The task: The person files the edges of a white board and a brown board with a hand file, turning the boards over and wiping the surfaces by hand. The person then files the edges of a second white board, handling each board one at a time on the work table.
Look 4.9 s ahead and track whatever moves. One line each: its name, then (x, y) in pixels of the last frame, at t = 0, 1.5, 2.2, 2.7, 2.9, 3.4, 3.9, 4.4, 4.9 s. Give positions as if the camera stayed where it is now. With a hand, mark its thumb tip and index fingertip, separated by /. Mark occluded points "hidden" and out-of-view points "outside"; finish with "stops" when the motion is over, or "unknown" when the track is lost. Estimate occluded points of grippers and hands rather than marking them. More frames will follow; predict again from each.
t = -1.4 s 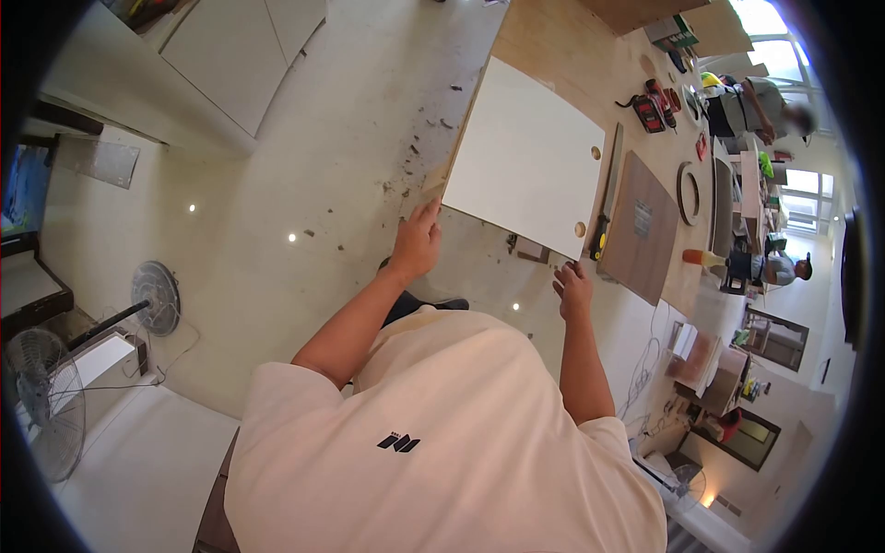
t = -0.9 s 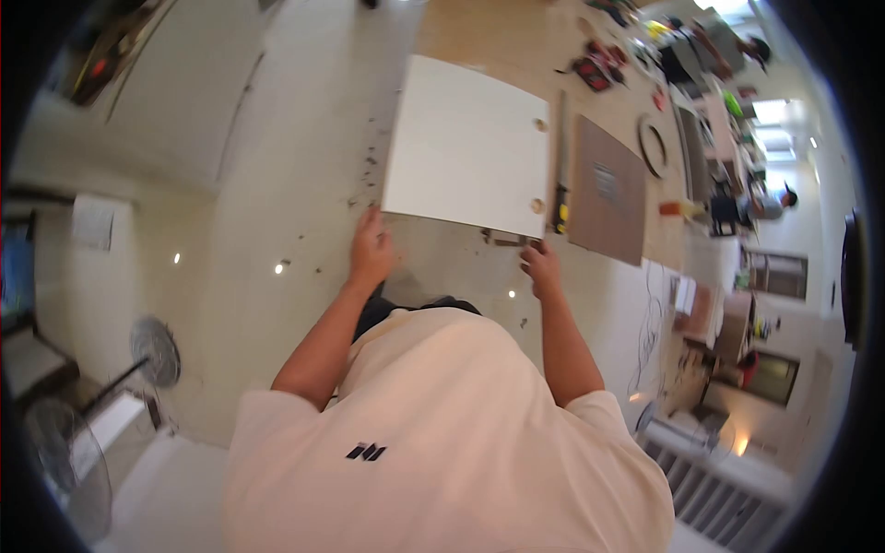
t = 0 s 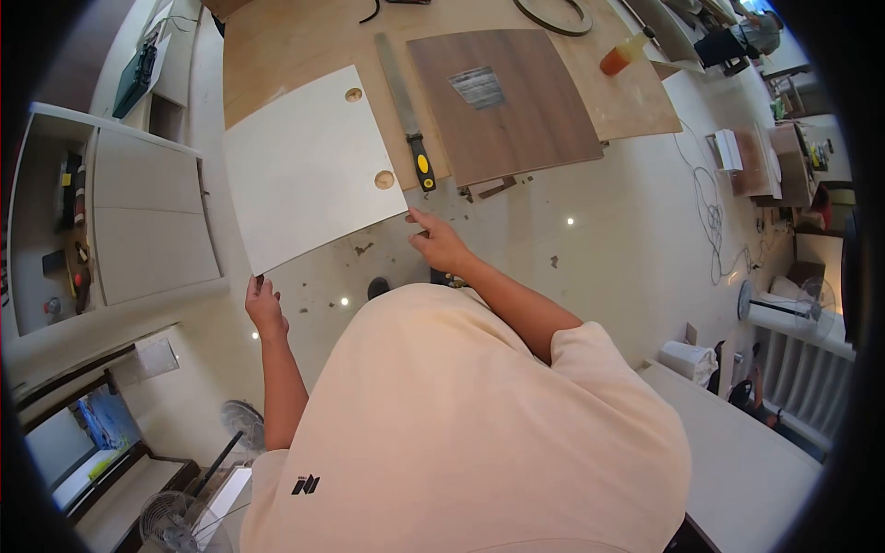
metal hand file with black and yellow handle: (405, 113) (249, 304) (294, 321) (290, 297) (284, 262) (281, 261) (289, 272) (281, 293) (285, 298)
left hand: (266, 279)/(259, 271) (230, 330)/(226, 315) (268, 349)/(259, 334) (256, 337)/(252, 319) (249, 305)/(245, 289) (245, 301)/(242, 285) (248, 307)/(242, 290) (251, 323)/(246, 306) (256, 334)/(251, 317)
right hand: (412, 238)/(410, 208) (284, 364)/(274, 341) (280, 258)/(246, 251) unknown

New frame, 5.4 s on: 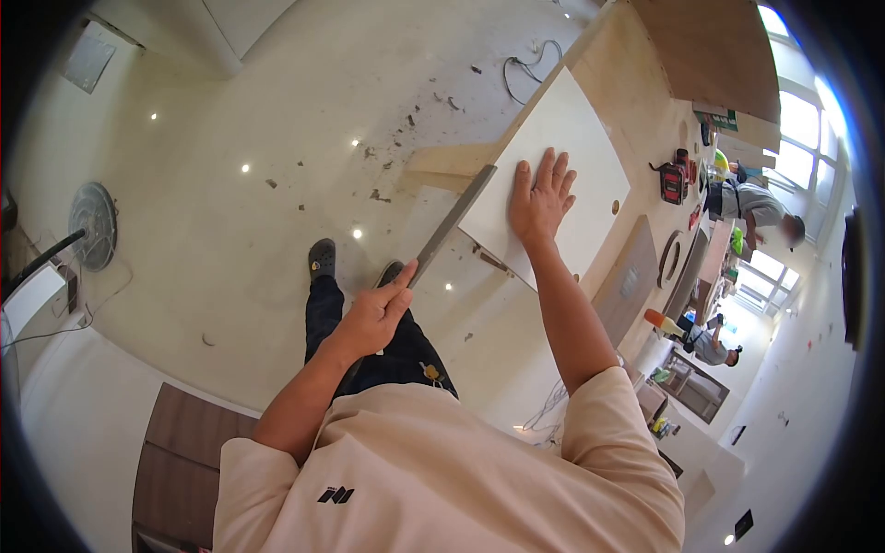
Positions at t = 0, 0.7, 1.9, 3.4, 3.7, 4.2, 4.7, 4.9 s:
metal hand file with black and yellow handle: (426, 256) (457, 204) (451, 216) (297, 328) (412, 333) (562, 393) (536, 383) (536, 383)
left hand: (408, 293)/(411, 259) (439, 234)/(444, 204) (433, 250)/(439, 219) (296, 362)/(290, 324) (397, 378)/(396, 328) (562, 332)/(596, 310) (557, 307)/(579, 285) (559, 304)/(582, 283)

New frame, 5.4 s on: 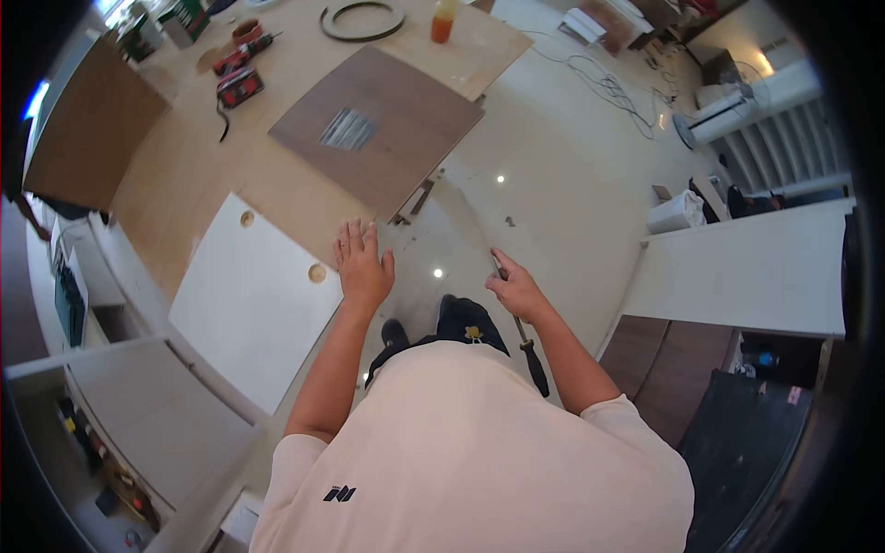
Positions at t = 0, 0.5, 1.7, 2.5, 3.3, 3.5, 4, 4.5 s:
metal hand file with black and yellow handle: (499, 271) (555, 224) (525, 149) (528, 158) (519, 158) (509, 147) (521, 152) (508, 149)
left hand: (386, 251)/(370, 223) (444, 172)/(438, 135) (477, 126)/(460, 96) (452, 97)/(420, 79) (449, 91)/(427, 77) unknown
right hand: (490, 280)/(494, 249) (551, 232)/(547, 216) (532, 149)/(517, 146) (539, 164)/(524, 160) (531, 167)/(520, 161) (519, 156)/(508, 149) (531, 161)/(519, 152) (522, 161)/(509, 157)

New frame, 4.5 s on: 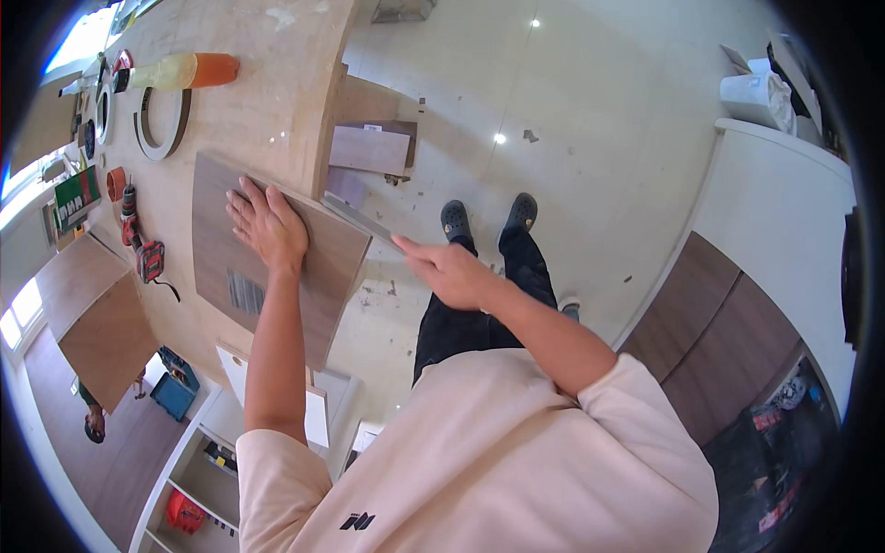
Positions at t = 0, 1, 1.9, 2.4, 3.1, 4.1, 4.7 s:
metal hand file with black and yellow handle: (393, 242) (423, 243) (394, 242) (399, 237) (394, 233) (423, 259) (392, 238)
right hand: (414, 270)/(402, 247) (438, 270)/(420, 243) (419, 271)/(401, 246) (417, 262)/(402, 235) (417, 260)/(401, 234) (439, 276)/(423, 249) (415, 265)/(400, 240)

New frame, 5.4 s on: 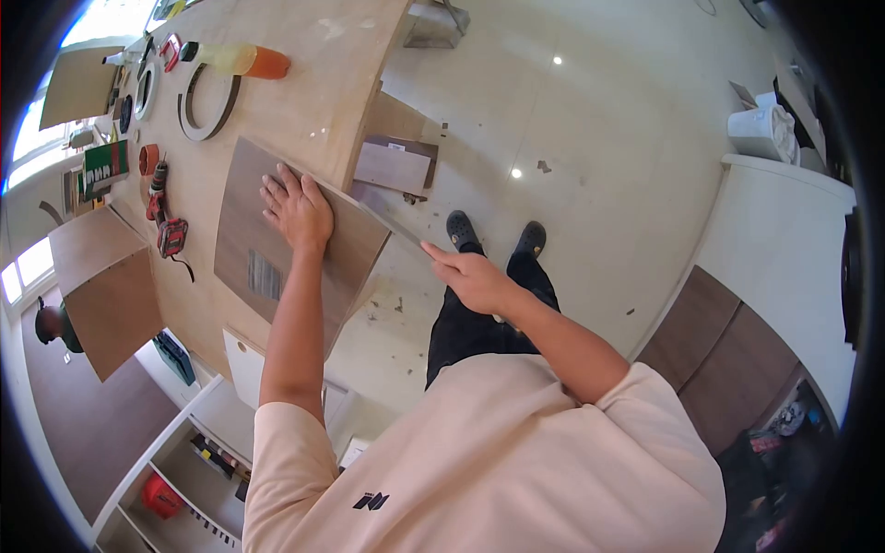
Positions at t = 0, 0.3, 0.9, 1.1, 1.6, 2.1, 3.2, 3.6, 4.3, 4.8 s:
metal hand file with black and yellow handle: (423, 247) (423, 247) (552, 236) (560, 210) (560, 235) (518, 209) (493, 228) (520, 244) (620, 299) (612, 292)
board with brown woodgrain face and white back: (295, 239) (295, 239) (295, 239) (291, 242) (296, 230) (304, 224) (308, 223) (308, 223) (288, 234) (265, 243)
gray sandpaper piece: (264, 275) (264, 275) (264, 275) (264, 275) (266, 279) (245, 272) (268, 373) (277, 391) stops
left hand: (307, 178)/(279, 167) (308, 176)/(278, 166) (399, 227)/(369, 195) (296, 257)/(260, 251) (291, 296)/(256, 294) (257, 285)/(230, 286) (269, 392)/(272, 391) (324, 366)/(339, 364) (292, 344)/(294, 328) (263, 346)/(261, 335)
right hand: (431, 261)/(420, 237) (436, 263)/(426, 237) (541, 236)/(538, 212) (562, 223)/(555, 195) (559, 246)/(555, 218) (518, 223)/(516, 191) (478, 233)/(481, 200) (502, 247)/(504, 214) (611, 299)/(612, 269) (607, 299)/(605, 268)

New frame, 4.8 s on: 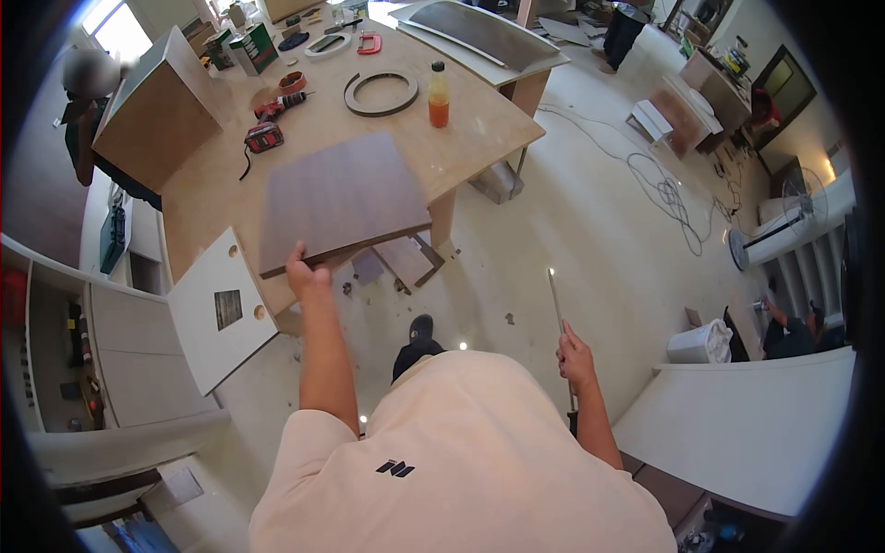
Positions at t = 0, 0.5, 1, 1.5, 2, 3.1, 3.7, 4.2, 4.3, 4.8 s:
metal hand file with black and yellow handle: (564, 339) (558, 336) (573, 360) (557, 353) (499, 317) (452, 266) (458, 275) (451, 259) stops
board with brown woodgrain face and white back: (343, 198) (268, 119) (324, 197) (361, 226) (358, 220) (372, 218) stops
left hand: (295, 243)/(295, 238) (229, 85)/(213, 73) (361, 175)/(361, 168) (413, 255)/(419, 225) (406, 260)/(411, 226) (409, 217)/(384, 175) stops
right hand: (562, 336)/(562, 326) (558, 328)/(557, 316) (574, 351)/(575, 341) (556, 347)/(556, 337) (495, 316)/(492, 303) (457, 284)/(453, 271) stops

